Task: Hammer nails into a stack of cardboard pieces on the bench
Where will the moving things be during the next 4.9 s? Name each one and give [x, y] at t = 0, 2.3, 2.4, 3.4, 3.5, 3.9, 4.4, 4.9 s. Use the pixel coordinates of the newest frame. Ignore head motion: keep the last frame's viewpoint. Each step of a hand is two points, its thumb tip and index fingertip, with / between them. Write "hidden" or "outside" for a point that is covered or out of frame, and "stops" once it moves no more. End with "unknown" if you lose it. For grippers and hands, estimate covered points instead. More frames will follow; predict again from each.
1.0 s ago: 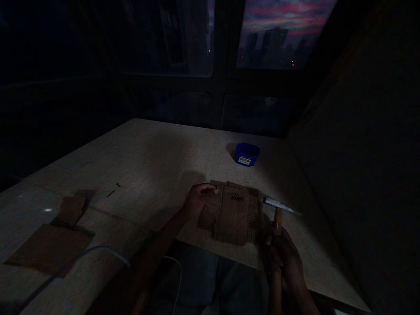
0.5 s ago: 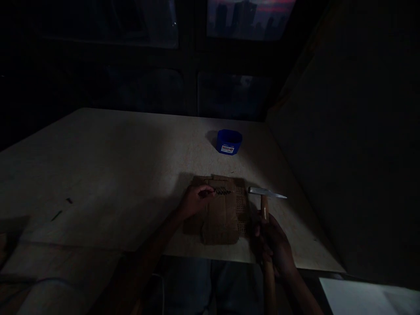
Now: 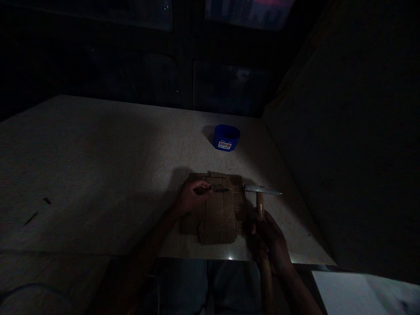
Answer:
wooden-handled hammer: [261, 214] [247, 215] [248, 215] [237, 197] [231, 200] [232, 199] [248, 197] [248, 202]
right hand: [258, 214]/[255, 223] [243, 222]/[238, 214] [245, 221]/[239, 214] [236, 211]/[229, 199] [233, 213]/[226, 202] [234, 213]/[227, 202] [246, 207]/[240, 197] [243, 214]/[239, 203]

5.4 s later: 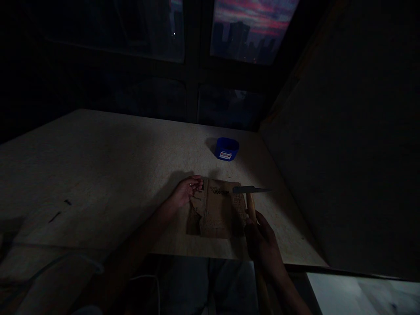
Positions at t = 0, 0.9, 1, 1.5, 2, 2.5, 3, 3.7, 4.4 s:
wooden-handled hammer: [251, 212] [243, 218] [245, 218] [251, 215] [247, 214] [248, 201] [241, 197] [244, 195] [249, 198]
small dark nail: [197, 186] [182, 179] [180, 178] [219, 192] stops
left hand: [199, 183]/[200, 178] [184, 177]/[182, 171] [182, 175]/[180, 171] [224, 200]/[222, 185] [222, 193]/[223, 192] stops
right hand: [248, 218]/[243, 213] [240, 224]/[234, 213] [242, 224]/[236, 214] [248, 219]/[240, 213] [245, 218]/[236, 210] [246, 208]/[240, 204] [241, 205]/[236, 200] [242, 207]/[236, 197] [249, 204]/[242, 198]

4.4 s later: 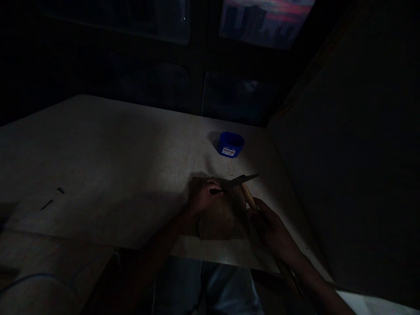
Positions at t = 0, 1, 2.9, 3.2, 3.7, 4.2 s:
wooden-handled hammer: [251, 201] [250, 203] [247, 215] [249, 218] [264, 219] [269, 222]
small dark nail: [220, 190] [223, 189] [187, 178] [174, 178] hidden hidden
long dark nail: [47, 205] [47, 205] [47, 205] [47, 205] [41, 205] [36, 205]
left hand: [223, 193]/[223, 191] [224, 193]/[225, 191] [185, 174]/[187, 166] [171, 174]/[170, 165] [50, 208]/[48, 203] [46, 208]/[30, 216]
right hand: [250, 208]/[243, 200] [247, 209]/[242, 201] [244, 215]/[235, 210] [245, 219]/[237, 211] [252, 235]/[250, 222] [260, 238]/[257, 228]

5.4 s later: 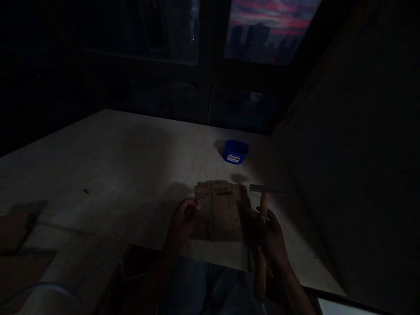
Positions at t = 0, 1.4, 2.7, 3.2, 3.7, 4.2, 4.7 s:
wooden-handled hammer: [264, 213] [258, 208] [273, 210] [260, 209] stops
stack of brown cardboard pieces: [219, 211] [225, 214] stops
long dark nail: [196, 204] [207, 200] [230, 191] stops
left hand: [205, 206]/[199, 206] [212, 206]/[205, 206] [231, 195]/[228, 191] [232, 197]/[230, 195] [231, 196]/[231, 196] stops
right hand: [253, 213]/[256, 211] [244, 209]/[252, 205] [262, 209]/[266, 207] [248, 210]/[250, 208] stops

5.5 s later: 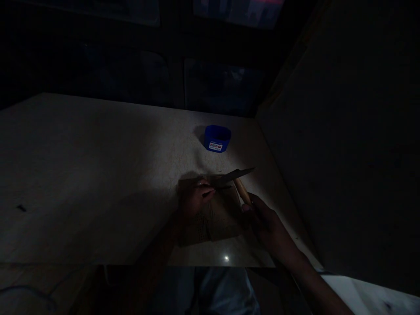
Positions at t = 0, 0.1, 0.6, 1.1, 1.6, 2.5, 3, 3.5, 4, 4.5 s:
wooden-handled hammer: [245, 197] [241, 197] [232, 199] [231, 199] [236, 198] [242, 199] [242, 200] [241, 199] [235, 196] [238, 196]
right hand: [244, 205]/[236, 197] [240, 205]/[233, 196] [233, 208]/[227, 200] [234, 209]/[228, 201] [236, 207]/[230, 197] [240, 205]/[234, 197] [240, 205]/[234, 198] [239, 206]/[233, 197] [236, 205]/[229, 195] [236, 204]/[230, 194]

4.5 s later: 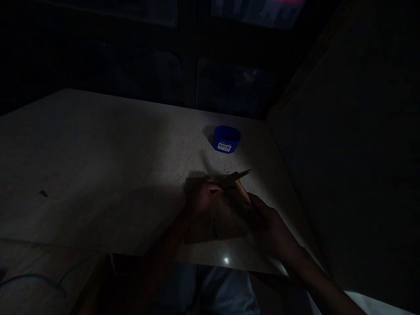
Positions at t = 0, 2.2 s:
wooden-handled hammer: [246, 198] [254, 222]
left hand: [221, 191]/[223, 193] [209, 188]/[208, 175]
right hand: [244, 205]/[238, 195] [251, 224]/[243, 215]

